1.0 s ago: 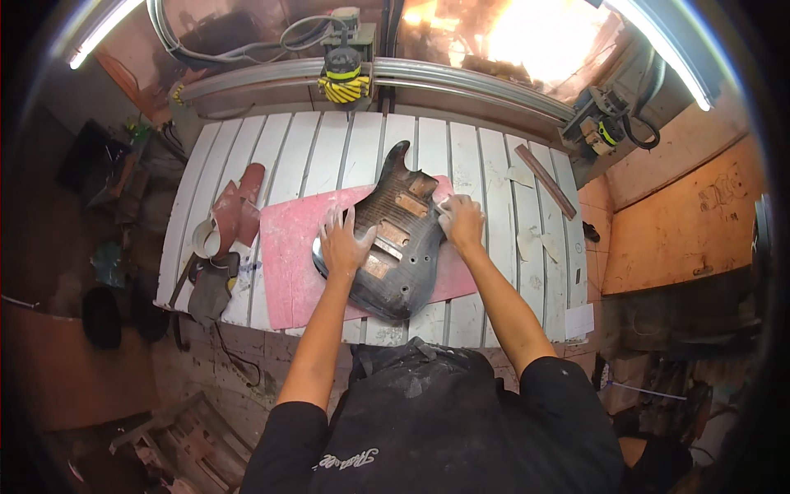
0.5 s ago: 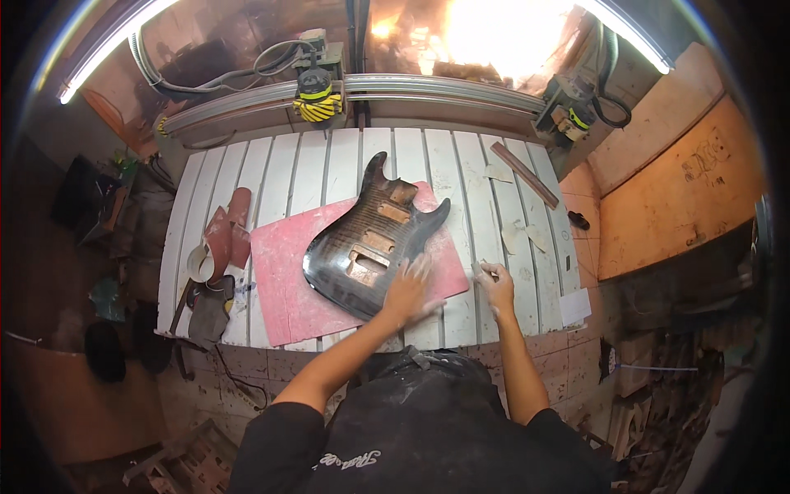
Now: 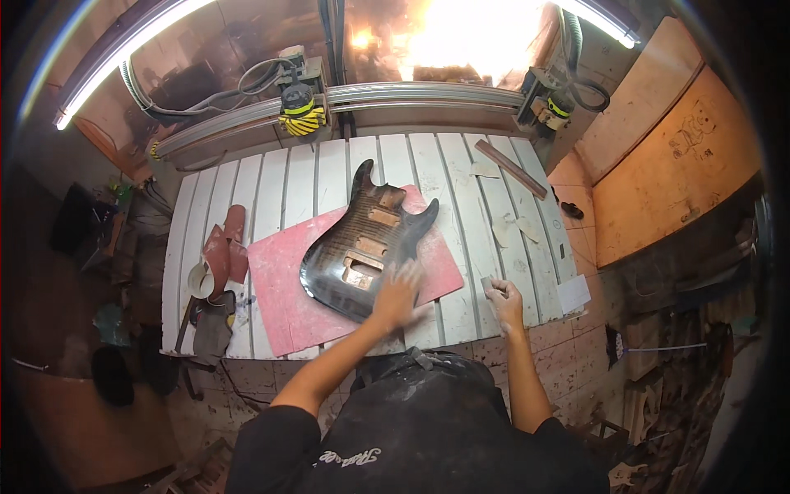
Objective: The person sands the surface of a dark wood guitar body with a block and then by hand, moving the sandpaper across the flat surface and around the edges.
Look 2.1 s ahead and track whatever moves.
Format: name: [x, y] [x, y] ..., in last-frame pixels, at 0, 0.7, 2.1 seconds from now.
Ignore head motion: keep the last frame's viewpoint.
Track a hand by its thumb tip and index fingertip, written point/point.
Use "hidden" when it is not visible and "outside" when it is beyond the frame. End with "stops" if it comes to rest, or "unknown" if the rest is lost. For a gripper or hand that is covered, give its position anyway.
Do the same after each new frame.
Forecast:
small gray sandpaper piece: [491, 287] [448, 301] [420, 334]
left hand: [426, 304]/[415, 265] [386, 324]/[357, 289] [412, 336]/[407, 324]
right hand: [484, 289]/[487, 280] [444, 303]/[445, 295] [432, 329]/[419, 321]

